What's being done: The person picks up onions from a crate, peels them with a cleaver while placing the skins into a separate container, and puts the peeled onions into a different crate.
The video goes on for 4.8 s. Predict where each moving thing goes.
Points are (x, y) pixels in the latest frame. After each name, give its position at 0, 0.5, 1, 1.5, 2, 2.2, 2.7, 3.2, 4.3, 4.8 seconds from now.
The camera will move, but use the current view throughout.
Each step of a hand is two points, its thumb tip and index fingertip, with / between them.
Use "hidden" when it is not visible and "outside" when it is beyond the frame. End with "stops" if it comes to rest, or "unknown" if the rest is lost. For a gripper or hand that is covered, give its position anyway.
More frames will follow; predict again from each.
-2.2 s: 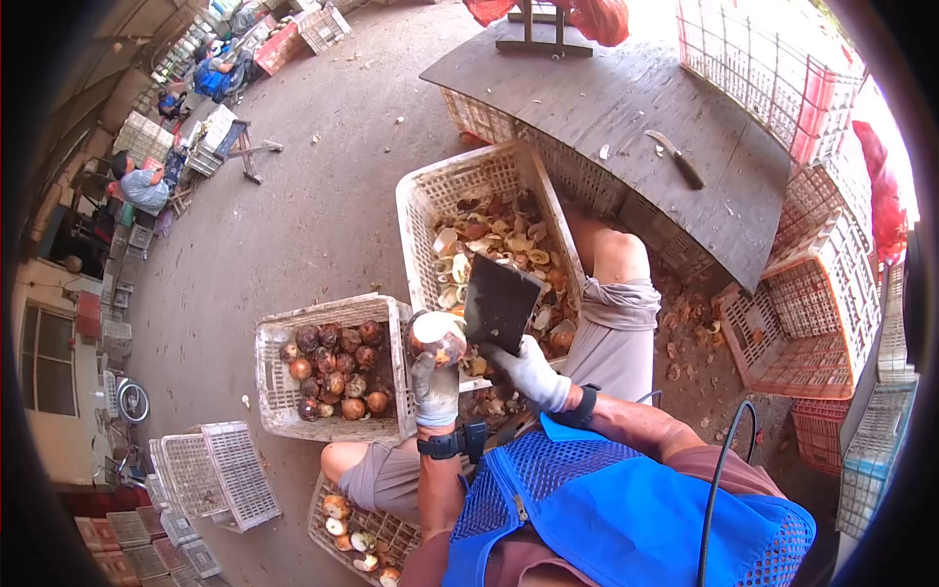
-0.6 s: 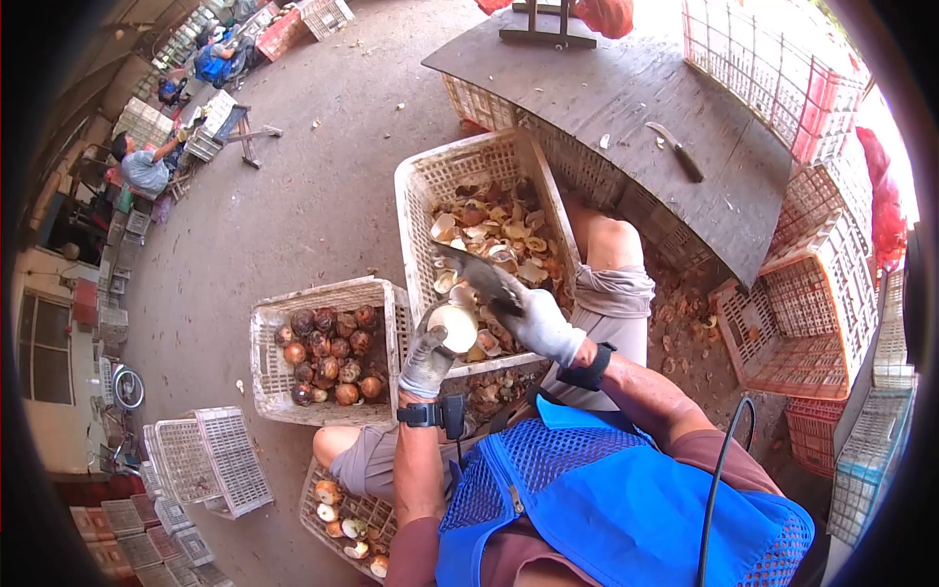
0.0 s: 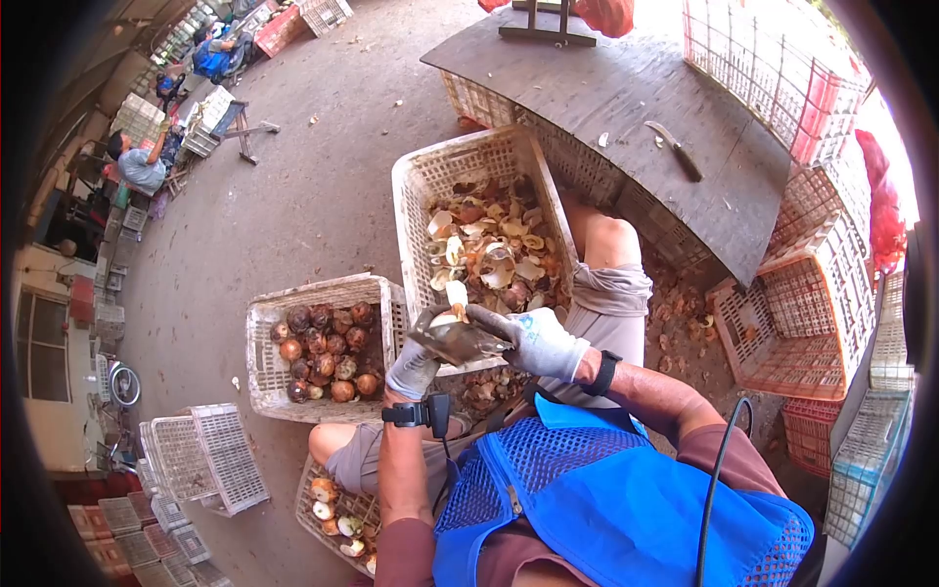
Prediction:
cleaver: (462, 342) (457, 303) (475, 299) (456, 339) (472, 287) (477, 288) (503, 217) (479, 237) (475, 276) (476, 279)
onion: (448, 329) (445, 342) (452, 321) (441, 314) (450, 325) (453, 318) (463, 333) (416, 339) hidden hidden
left hand: (448, 343)/(449, 314) (439, 352)/(441, 312) (422, 333)/(431, 293) (416, 328)/(436, 307) (446, 325)/(437, 294) (454, 332)/(442, 295) (482, 358)/(452, 304) (430, 363)/(395, 321) outside (310, 534)/(306, 531)
right hand: (506, 348)/(470, 305) (482, 331)/(463, 302) (484, 331)/(478, 293) (482, 343)/(476, 294) (495, 317)/(483, 278) (502, 310)/(490, 269) (506, 245)/(508, 206) (477, 289)/(476, 282) (484, 310)/(486, 309) (485, 311)/(485, 309)

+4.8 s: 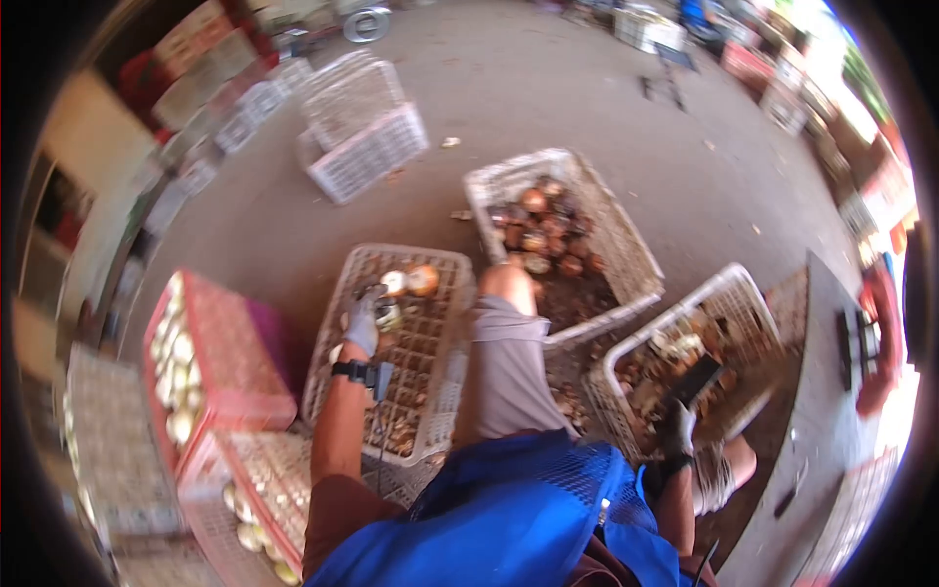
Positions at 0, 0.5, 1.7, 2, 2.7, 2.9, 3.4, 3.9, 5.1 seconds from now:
cleaver: (695, 382) (694, 371) (678, 367) (676, 366) (674, 369) (673, 368) (673, 368) (672, 370) (687, 354)
large dark-skinned onion: hidden (568, 202) (568, 202) (579, 200) (595, 245) (606, 260) (606, 260) (606, 260) (618, 273)
left hand: (381, 287)/(378, 279) (576, 219)/(576, 209) (571, 283)/(556, 277) (580, 198)/(575, 190) (585, 261)/(577, 257) (580, 256)/(575, 251) (551, 236)/(541, 222) (569, 248)/(558, 236) (618, 271)/(619, 273)
right hand: (672, 398)/(670, 396) (678, 386)/(674, 387) (667, 380)/(664, 383) (666, 378)/(660, 381) (664, 380)/(657, 384) (663, 380)/(660, 382) (664, 378)/(657, 382) (662, 379)/(657, 385) (675, 367)/(671, 370)

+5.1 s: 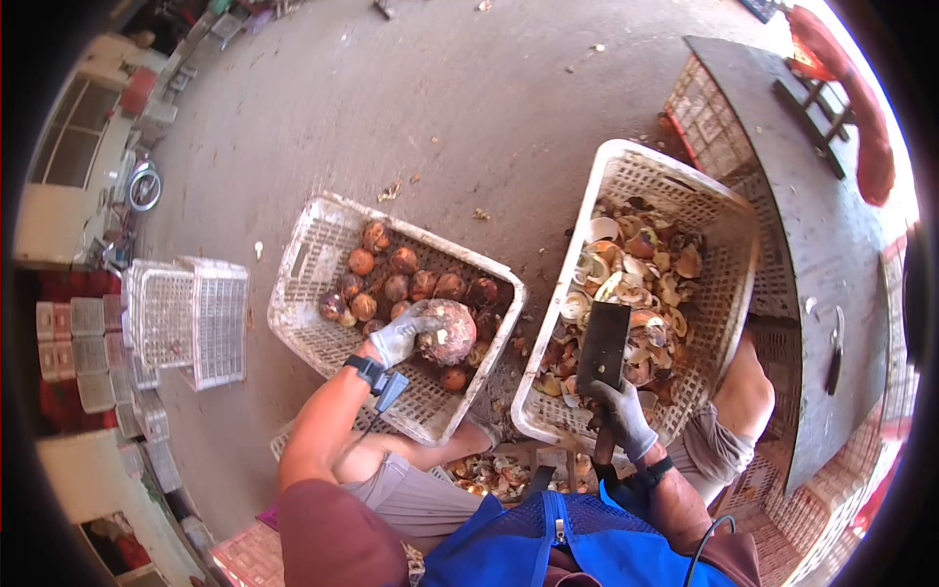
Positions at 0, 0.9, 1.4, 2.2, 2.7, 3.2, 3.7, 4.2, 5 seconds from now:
cleaver: (603, 349) (707, 451) (592, 559) (611, 481) (609, 458) (683, 418) (719, 419) (605, 540) (598, 493)
large dark-skinned onion: (445, 332) (652, 494) (597, 467) (602, 418) (618, 415) (623, 444) (678, 485) (614, 461) (604, 440)
left hand: (444, 327)/(452, 314) (625, 513)/(638, 434) (557, 478)/(591, 446) (571, 443)/(571, 404) (591, 439)/(594, 401) (596, 464)/(597, 391) (631, 524)/(652, 427) (577, 448)/(617, 422) (555, 445)/(589, 434)
right hand: (594, 385)/(593, 385) (668, 491)/(689, 460) (636, 539)/(659, 532) (651, 487)/(660, 472) (652, 470)/(659, 458) (662, 447)/(644, 439) (672, 469)/(675, 440) (631, 518)/(660, 495) (625, 493)/(640, 476)

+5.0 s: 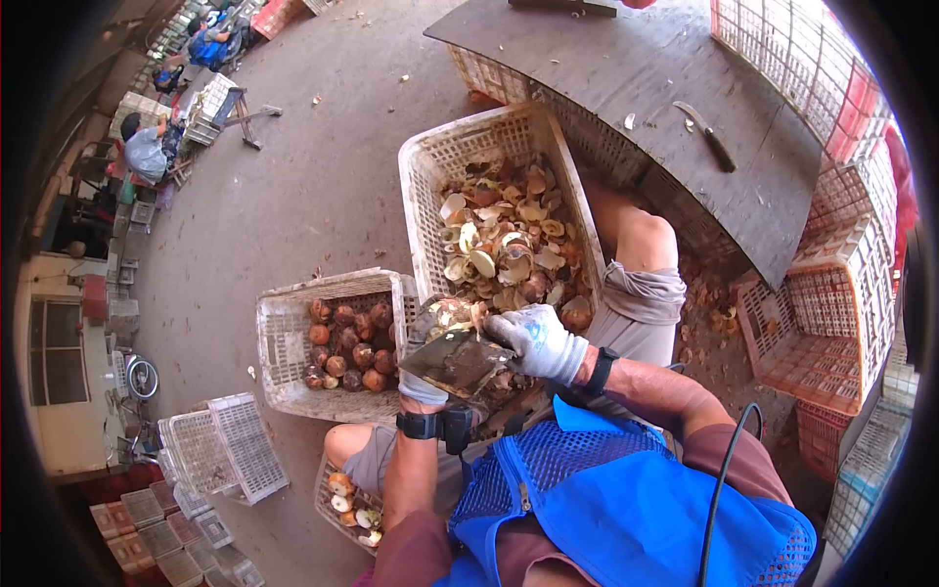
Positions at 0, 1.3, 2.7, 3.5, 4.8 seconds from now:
cleaver: (458, 361) (487, 261) (482, 384) (455, 407) (482, 386)
large dark-skinned onion: (449, 323) (461, 333) (443, 339) (430, 341) (439, 355)
left hand: (420, 347)/(447, 329) (443, 326)/(446, 294) (432, 363)/(424, 304) (427, 377)/(459, 349) (427, 368)/(424, 317)
right hand: (489, 354)/(492, 333) (482, 308)/(481, 296) (512, 362)/(496, 329) (492, 380)/(468, 337) (488, 375)/(474, 326)

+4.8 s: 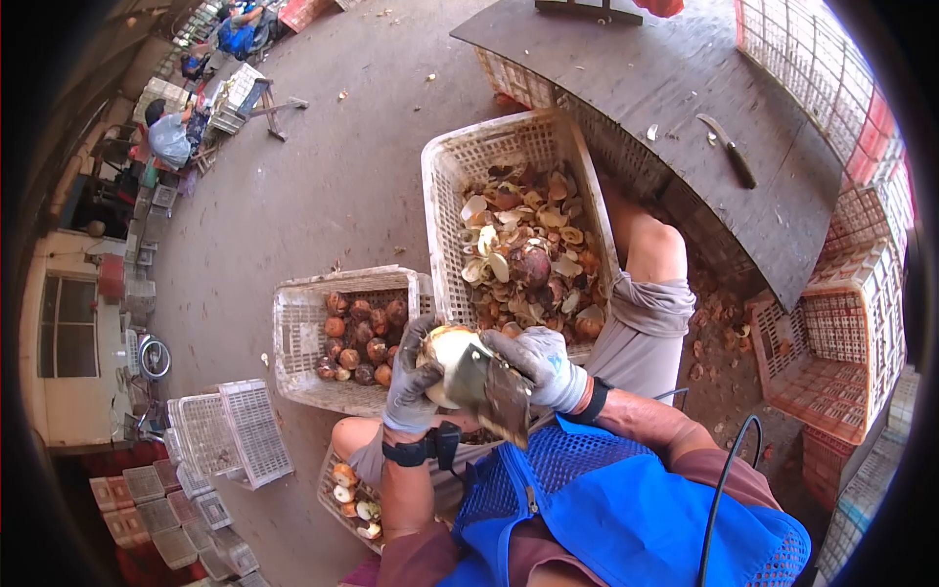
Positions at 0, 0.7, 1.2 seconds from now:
cleaver: (489, 390) (463, 366) (481, 305)
large dark-skinned onion: (449, 357) (452, 337) (455, 355)
left hand: (436, 369)/(436, 318) (450, 345)/(435, 295) (456, 356)/(445, 293)
right hand: (495, 379)/(484, 331) (518, 376)/(486, 314) (500, 345)/(477, 311)

